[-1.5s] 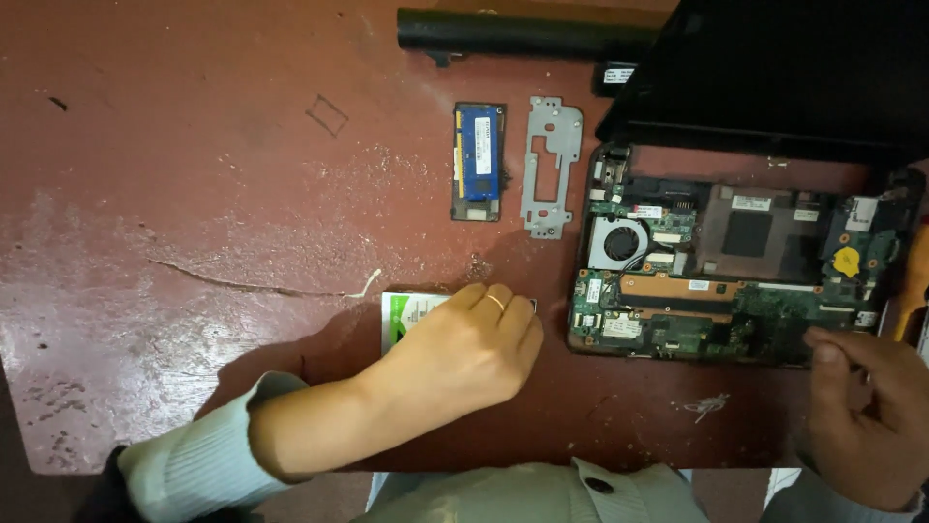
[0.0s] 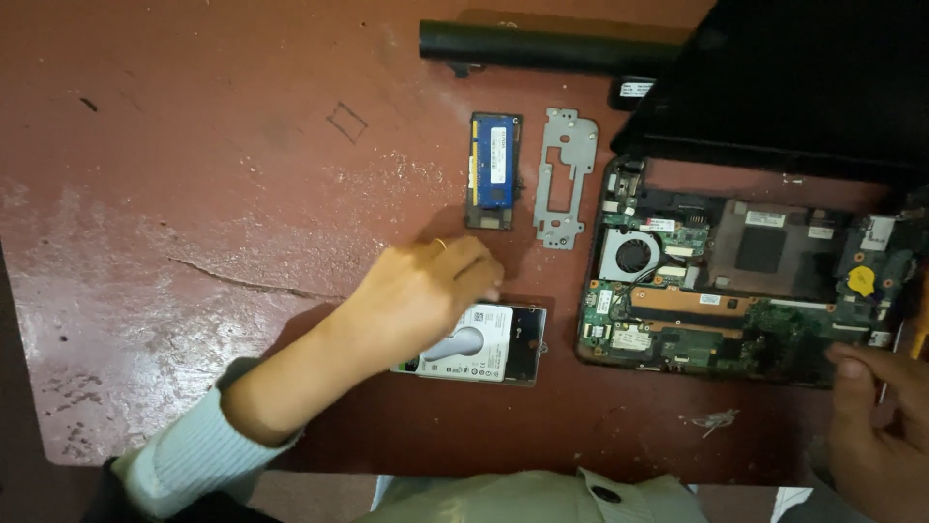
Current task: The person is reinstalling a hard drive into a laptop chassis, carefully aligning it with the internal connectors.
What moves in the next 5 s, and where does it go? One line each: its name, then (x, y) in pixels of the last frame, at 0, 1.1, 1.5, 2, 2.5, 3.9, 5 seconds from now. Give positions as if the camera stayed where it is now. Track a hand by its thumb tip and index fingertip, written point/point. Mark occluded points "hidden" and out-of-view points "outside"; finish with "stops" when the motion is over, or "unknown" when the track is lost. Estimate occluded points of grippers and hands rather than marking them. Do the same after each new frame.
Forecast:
hard drive with white and green label in metal caddy: (469, 341) (471, 341) (457, 292) (450, 277) stops
yellow coin cell battery: (861, 280) (861, 280) (861, 280) (861, 280) (861, 280) (861, 280) (885, 298)
left hand: (476, 278)/(491, 287) (462, 387)/(472, 291) (446, 341)/(452, 242) (442, 332)/(448, 224) (478, 345)/(488, 237) (553, 390)/(558, 337) (769, 389)/(803, 302)
right hand: (849, 360)/(839, 346) (842, 359)/(833, 343) (843, 355)/(835, 343) (847, 352)/(837, 342) (846, 355)/(839, 342) (899, 363)/(889, 351) (887, 301)/(879, 302)

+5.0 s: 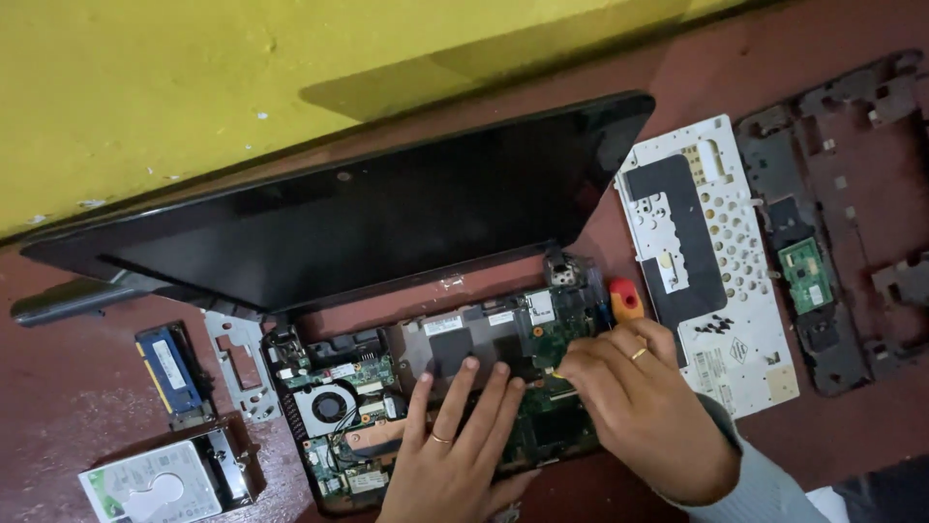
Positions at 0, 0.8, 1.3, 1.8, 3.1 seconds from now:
yellow coin cell battery: (559, 372) (487, 474) outside (136, 500) (132, 489)
left hand: (538, 470)/(521, 382) (471, 482)/(462, 462) outside (164, 495)/(142, 489) (342, 423)/(337, 430)
right hand: (572, 369)/(564, 372) (504, 459)/(507, 438) (416, 465)/(418, 435) (443, 380)/(463, 346) (629, 335)/(654, 312)

